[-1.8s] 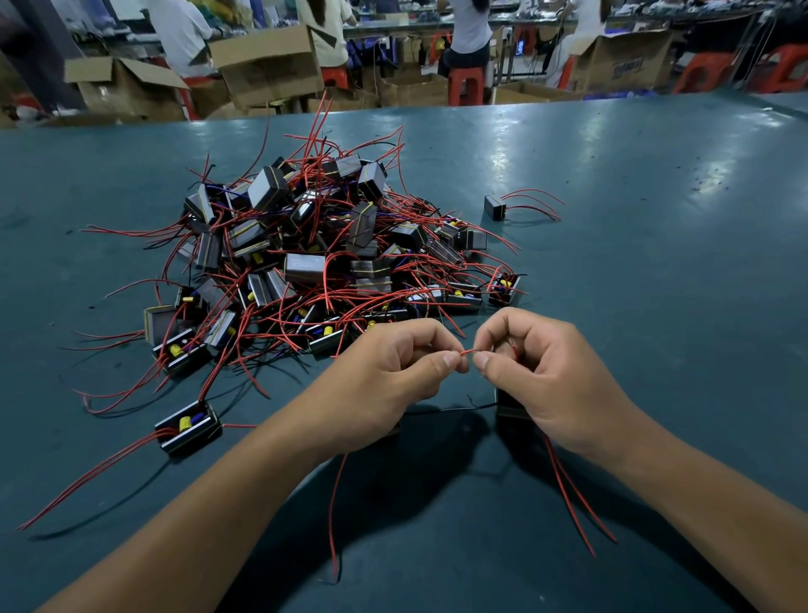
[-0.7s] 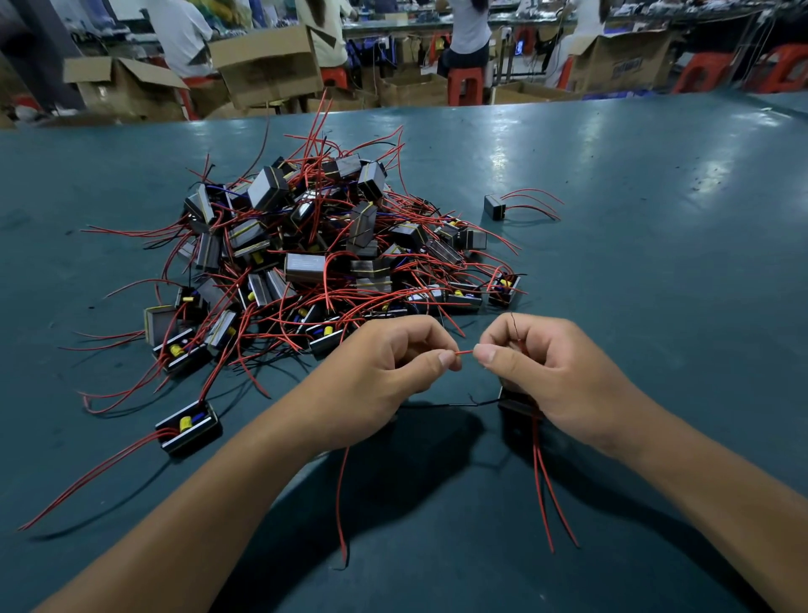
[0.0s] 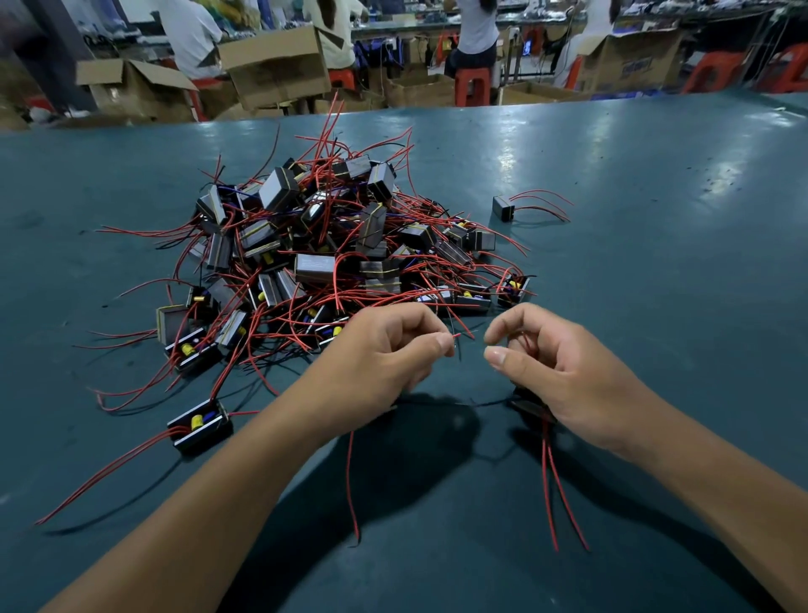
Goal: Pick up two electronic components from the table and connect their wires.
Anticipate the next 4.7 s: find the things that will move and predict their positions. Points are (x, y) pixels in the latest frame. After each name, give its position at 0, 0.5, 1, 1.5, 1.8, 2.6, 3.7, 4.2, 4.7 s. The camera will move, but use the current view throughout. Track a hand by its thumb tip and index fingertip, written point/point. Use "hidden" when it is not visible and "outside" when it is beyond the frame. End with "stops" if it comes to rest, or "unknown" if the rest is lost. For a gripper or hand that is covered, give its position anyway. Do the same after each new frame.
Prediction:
black electronic module with red wires: (533, 404) (536, 401) (515, 403) (506, 400) (507, 400) (506, 389) hidden hidden hidden
left hand: (440, 338)/(440, 359) (444, 329)/(451, 352) (463, 344)/(469, 353) (465, 346)/(470, 355) (470, 346)/(468, 352) (490, 319)/(458, 321) (477, 347)/(474, 340) (450, 326)/(454, 328) (471, 346)/(460, 347)
right hand: (481, 348)/(490, 349) (513, 351)/(516, 352) (488, 347)/(480, 347) (476, 344)/(471, 342) (476, 342)/(473, 346) (476, 344)/(481, 356) (477, 355)/(478, 357) (475, 359)/(480, 366) (474, 364)/(476, 369)

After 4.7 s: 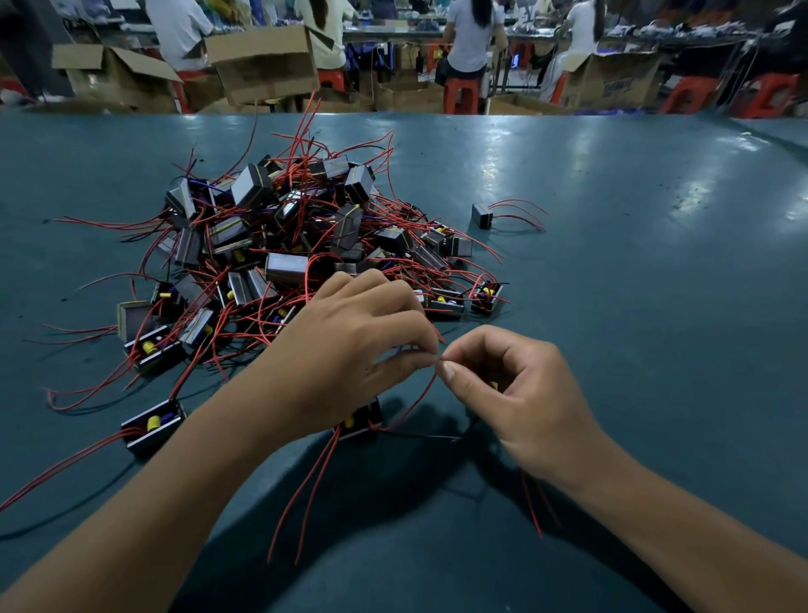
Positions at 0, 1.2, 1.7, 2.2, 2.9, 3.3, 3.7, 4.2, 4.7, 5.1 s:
left hand: (437, 350)/(427, 351) (421, 355)/(424, 344) (432, 356)/(424, 359) (398, 339)/(409, 321) (430, 353)/(422, 375) (414, 362)/(420, 334) (428, 345)/(417, 342) (431, 348)/(421, 372) (424, 339)/(416, 333) (427, 341)/(416, 343)

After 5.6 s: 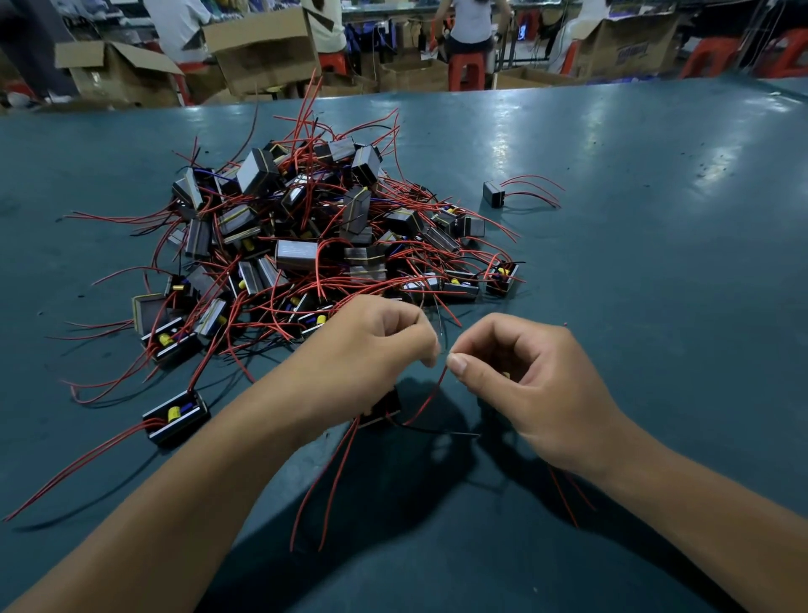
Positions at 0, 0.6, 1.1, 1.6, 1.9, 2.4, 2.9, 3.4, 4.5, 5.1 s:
left hand: (435, 336)/(428, 365) (439, 331)/(436, 328) (446, 342)/(433, 360) (445, 341)/(433, 332) (441, 335)/(434, 326) (431, 322)/(431, 328) (442, 323)/(438, 336) (443, 356)/(430, 372) (459, 347)/(443, 355) (455, 316)/(415, 352)

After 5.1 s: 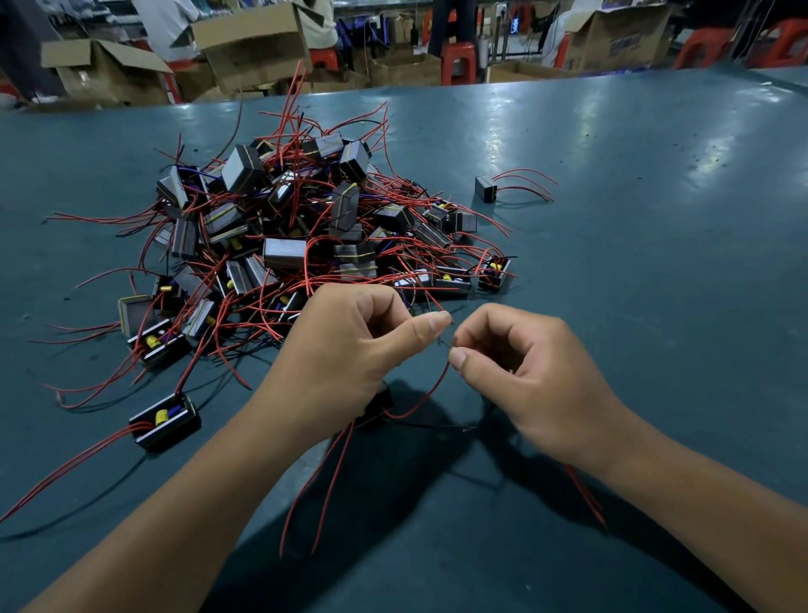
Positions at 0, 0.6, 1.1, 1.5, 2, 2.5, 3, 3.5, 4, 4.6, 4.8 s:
black electronic module with red wires: hidden (481, 406) hidden hidden hidden hidden hidden hidden (497, 383) (495, 391) (496, 393)
left hand: (444, 313)/(405, 350) (449, 354)/(436, 351) (448, 345)/(435, 351) (432, 347)/(430, 345) (436, 347)/(434, 348) (434, 345)/(430, 349) (439, 354)/(434, 355) (431, 361)/(432, 371) (431, 368)/(428, 364) (447, 367)/(447, 374) (451, 350)/(452, 338)
right hand: (449, 352)/(461, 367) (449, 365)/(456, 375) (447, 361)/(457, 373) (448, 358)/(458, 373) (450, 362)/(460, 375) (447, 362)/(457, 376) (447, 365)/(460, 382) (449, 372)/(459, 384) (463, 328)/(465, 335) (471, 358)/(470, 355) (464, 349)/(464, 353)

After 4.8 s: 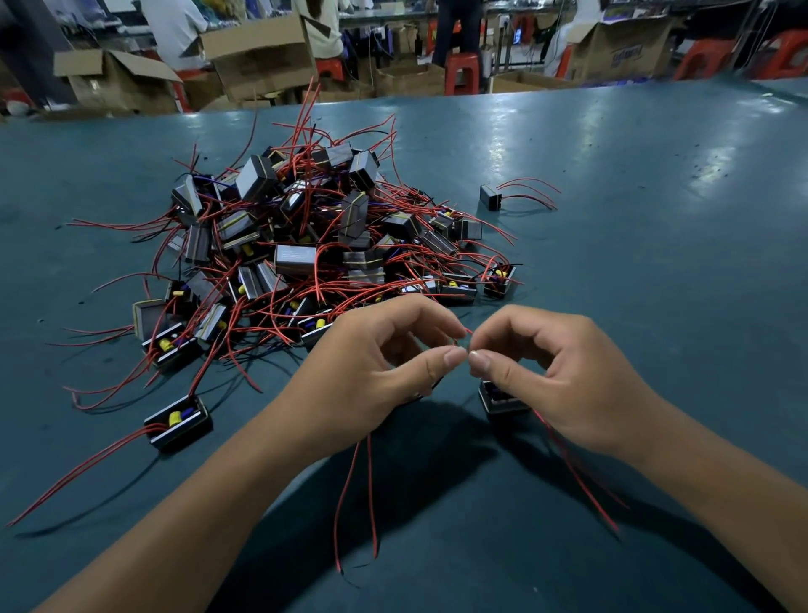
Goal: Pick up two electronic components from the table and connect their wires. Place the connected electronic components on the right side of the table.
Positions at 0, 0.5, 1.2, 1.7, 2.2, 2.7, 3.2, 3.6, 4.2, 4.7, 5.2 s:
black electronic module with red wires: hidden hidden (355, 377) (390, 374) (468, 408) (577, 388) (700, 290) (726, 280) (767, 262) stops
black electronic module with red wires: (502, 397) (508, 397) (514, 388) (520, 365) (524, 379) (598, 351) (697, 252) (725, 236) (758, 231) stops
black electronic module with red wires: (178, 423) (178, 423) (178, 423) (178, 423) (178, 423) (178, 423) (178, 423) (178, 423) (178, 423) (171, 426) (396, 378)
left hand: (458, 355)/(460, 343) (461, 335)/(452, 356) (374, 400)/(379, 373) (417, 380)/(402, 360) (486, 383)/(462, 379) (479, 364)/(461, 362) (468, 358)/(461, 363) (462, 357)/(459, 365) (417, 347)/(401, 339) (212, 423)/(179, 399) (427, 396)/(421, 363)
right hand: (471, 354)/(471, 358) (461, 364)/(468, 370) (489, 394)/(494, 373) (498, 357)/(516, 348) (469, 342)/(492, 352) (563, 304)/(593, 335) (668, 270)/(727, 255) (746, 252)/(751, 241) (506, 295)/(505, 255) (521, 261)/(524, 223) (574, 319)/(564, 301)

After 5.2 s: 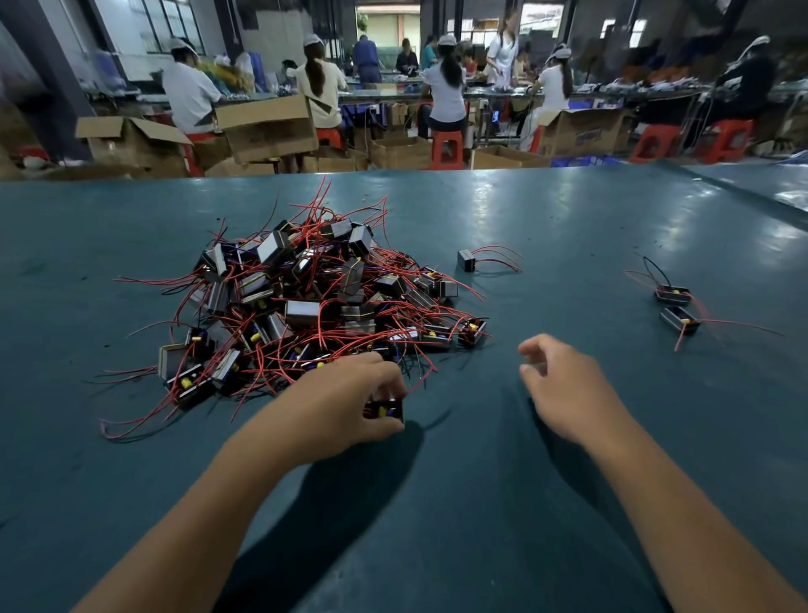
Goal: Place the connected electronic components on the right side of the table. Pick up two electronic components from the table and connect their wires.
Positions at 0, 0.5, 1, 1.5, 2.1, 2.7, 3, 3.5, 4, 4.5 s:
black electronic module with red wires: (383, 409) (395, 398) (418, 385) (405, 401) (394, 406) (392, 410) (390, 410) (381, 408) (384, 416) (385, 422)
black electronic module with red wires: (466, 260) (466, 260) (471, 258) (518, 317) (482, 404) (482, 410) (483, 409) (483, 409) (478, 402) (474, 398)
left hand: (407, 425)/(403, 398) (413, 407)/(406, 382) (423, 399)/(420, 380) (411, 416)/(410, 396) (415, 411)/(408, 406) (416, 418)/(412, 412) (416, 421)/(410, 411) (406, 420)/(402, 382) (408, 440)/(397, 387) (409, 400)/(400, 405)
right hand: (528, 364)/(521, 349) (513, 287)/(497, 283) (471, 271)/(461, 263) (500, 314)/(483, 311) (496, 418)/(481, 395) (495, 412)/(477, 394) (535, 356)/(517, 339) (567, 353)/(575, 367) (450, 403)/(493, 395) (519, 384)/(528, 390)

